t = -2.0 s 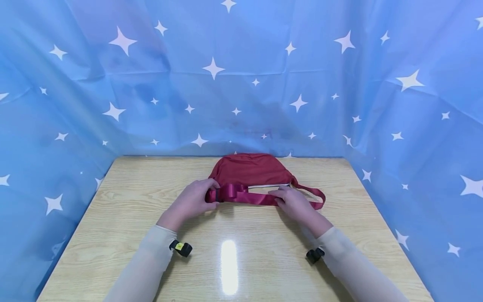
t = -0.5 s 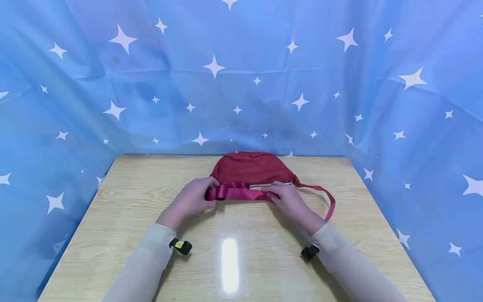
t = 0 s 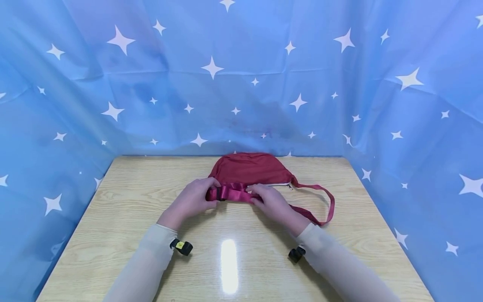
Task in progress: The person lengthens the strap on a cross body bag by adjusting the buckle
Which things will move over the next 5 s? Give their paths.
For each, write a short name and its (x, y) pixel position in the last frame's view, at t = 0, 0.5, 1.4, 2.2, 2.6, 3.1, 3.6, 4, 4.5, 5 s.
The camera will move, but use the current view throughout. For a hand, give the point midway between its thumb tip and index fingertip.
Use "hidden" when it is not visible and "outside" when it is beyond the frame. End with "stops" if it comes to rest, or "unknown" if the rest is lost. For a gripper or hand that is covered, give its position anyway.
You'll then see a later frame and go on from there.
right hand: (255, 195) (268, 194) (260, 195) (269, 194) (257, 193) (229, 193) (231, 195) (234, 192) stops

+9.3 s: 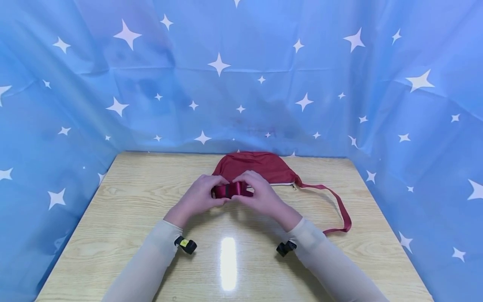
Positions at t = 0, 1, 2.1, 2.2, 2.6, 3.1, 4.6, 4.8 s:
right hand: (238, 190) (244, 192) (268, 198) (271, 197) (277, 197) (257, 192) (248, 190) (246, 190)

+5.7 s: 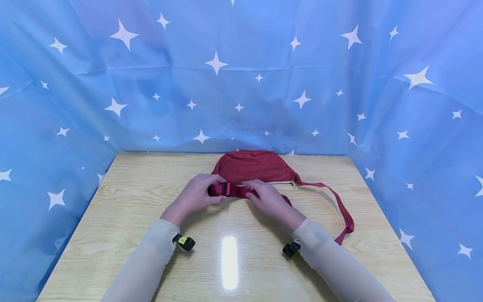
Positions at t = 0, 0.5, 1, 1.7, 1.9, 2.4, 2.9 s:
left hand: (230, 192) (231, 191) (228, 192) (232, 190) (225, 192) (218, 188) (213, 190)
right hand: (250, 189) (243, 189) (253, 187) (233, 191) (234, 191) (240, 186) (248, 192)

